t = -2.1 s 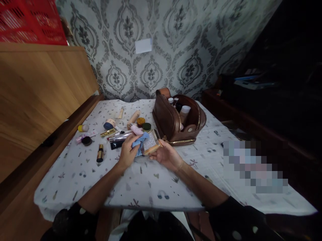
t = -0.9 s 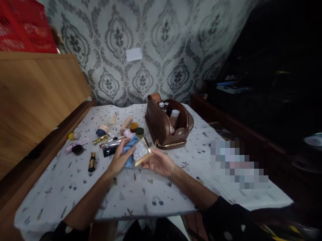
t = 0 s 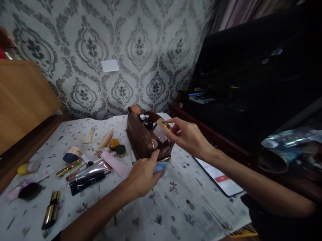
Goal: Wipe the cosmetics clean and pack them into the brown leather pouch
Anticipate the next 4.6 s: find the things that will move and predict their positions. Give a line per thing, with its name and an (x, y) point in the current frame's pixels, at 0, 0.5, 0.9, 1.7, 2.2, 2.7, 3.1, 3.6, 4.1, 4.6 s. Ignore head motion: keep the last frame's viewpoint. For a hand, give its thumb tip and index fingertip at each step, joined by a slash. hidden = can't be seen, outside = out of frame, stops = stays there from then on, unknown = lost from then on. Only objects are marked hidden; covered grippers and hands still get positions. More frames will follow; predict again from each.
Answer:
blue cleaning cloth: (160, 167) (158, 170) (158, 170) (157, 172) (158, 171) (159, 177) (159, 177) (158, 177) (157, 172) (158, 171)
glittery gold-edged case: (161, 132) (156, 131) (157, 135) (159, 144) (159, 143) (159, 143) (159, 143) (159, 143) (162, 144) hidden
left hand: (163, 169)/(160, 150) (159, 172)/(162, 155) (158, 173)/(162, 156) (155, 174)/(161, 156) (157, 173)/(161, 157) (157, 176)/(162, 158) (157, 177)/(161, 158) (157, 175)/(162, 160) (155, 168)/(161, 158) (157, 167)/(163, 154)
right hand: (165, 130)/(165, 126) (160, 135)/(159, 133) (160, 134)/(159, 131) (165, 141)/(162, 143) (163, 136)/(155, 127) (165, 144)/(166, 132) (163, 142)/(166, 131) (178, 154)/(166, 153) (177, 165)/(173, 163) (176, 163)/(171, 160)

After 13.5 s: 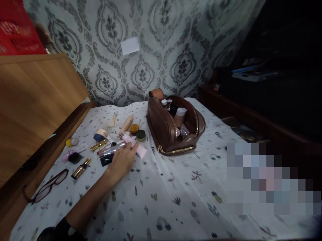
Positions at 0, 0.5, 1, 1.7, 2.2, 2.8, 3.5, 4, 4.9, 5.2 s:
blue cleaning cloth: hidden hidden hidden (123, 147) (124, 149) (122, 138) (128, 152) (131, 163) (133, 169) (133, 173)
pale pink bottle with white cap: hidden hidden hidden hidden (127, 140) (127, 132) (146, 152) (139, 156) stops
large pink tube: (136, 147) (136, 145) (142, 156) (140, 150) (141, 149) (145, 144) (138, 145) (132, 146) stops
left hand: (132, 152)/(137, 143) (132, 152)/(137, 142) (138, 161)/(146, 154) (122, 139)/(123, 141) (125, 139)/(125, 140) (124, 130)/(123, 132) (143, 146)/(143, 150) (132, 148)/(132, 155) (130, 150)/(132, 159) (131, 152)/(133, 162)

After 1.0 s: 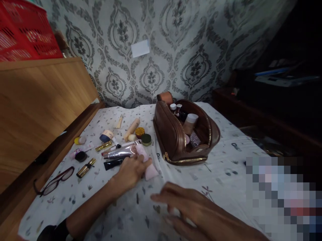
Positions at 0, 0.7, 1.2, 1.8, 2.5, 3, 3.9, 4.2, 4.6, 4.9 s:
blue cleaning cloth: hidden (128, 150) (129, 152) (127, 142) (131, 157) (135, 168) (135, 176) (135, 180) (132, 158) (135, 166)
pale pink bottle with white cap: hidden hidden (132, 143) (132, 136) (150, 158) (143, 162) (144, 160) (145, 162) (143, 181) (143, 185)
large pink tube: (146, 163) (144, 157) (146, 155) (150, 150) (142, 151) (136, 152) stops
left hand: (142, 167)/(150, 160) (127, 142)/(128, 144) (130, 142)/(130, 144) (129, 134)/(128, 136) (148, 153)/(147, 156) (136, 153)/(136, 160) (134, 156)/(136, 165) (135, 158)/(136, 168) (133, 157)/(134, 152) (139, 160)/(137, 169)

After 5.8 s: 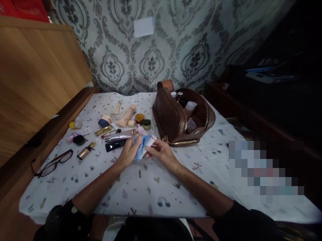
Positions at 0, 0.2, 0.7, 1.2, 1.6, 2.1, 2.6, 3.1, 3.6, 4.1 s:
pale pink bottle with white cap: (147, 147) (152, 141) (159, 143) (201, 119) (197, 120) (196, 119) (193, 122) (193, 123) stops
left hand: (142, 135)/(143, 143) (147, 138)/(147, 142) (147, 140)/(146, 148) (148, 142)/(145, 150) (150, 145)/(148, 152) (150, 145)/(148, 152) (151, 146)/(149, 152) (150, 146)/(147, 152) (150, 145)/(148, 151) (143, 140)/(143, 143)
right hand: (144, 148)/(145, 147) (147, 145)/(149, 144) (166, 137)/(166, 134) (205, 113)/(206, 110) (197, 117)/(197, 118) (198, 118)/(199, 119) (198, 118)/(198, 123) (197, 118)/(194, 120) (199, 114)/(197, 120) (147, 152)/(149, 156)

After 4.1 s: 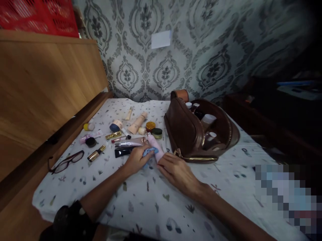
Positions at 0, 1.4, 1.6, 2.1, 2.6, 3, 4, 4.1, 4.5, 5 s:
blue cleaning cloth: (149, 152) (148, 155) (139, 149) (141, 156) (141, 158) (145, 160) (143, 167) (144, 169) (141, 170) (132, 158)
white tube with black cap: (125, 133) (153, 146) (158, 151) (152, 151) (154, 157) (153, 155) (146, 161) (147, 165) (146, 168) (152, 150)
left hand: (154, 150)/(153, 154) (159, 145)/(156, 145) (145, 136)/(147, 133) (148, 143)/(147, 149) (147, 141)/(149, 141) (152, 146)/(151, 141) (157, 151)/(155, 153) (159, 156)/(157, 159) (160, 169)/(158, 166) (148, 157)/(146, 154)
right hand: (157, 165)/(159, 170) (154, 152)/(150, 147) (158, 153)/(153, 154) (155, 157)/(153, 161) (156, 153)/(153, 159) (154, 157)/(153, 158) (154, 156)/(152, 152) (156, 155)/(153, 150) (157, 156)/(156, 153) (165, 150)/(164, 145)

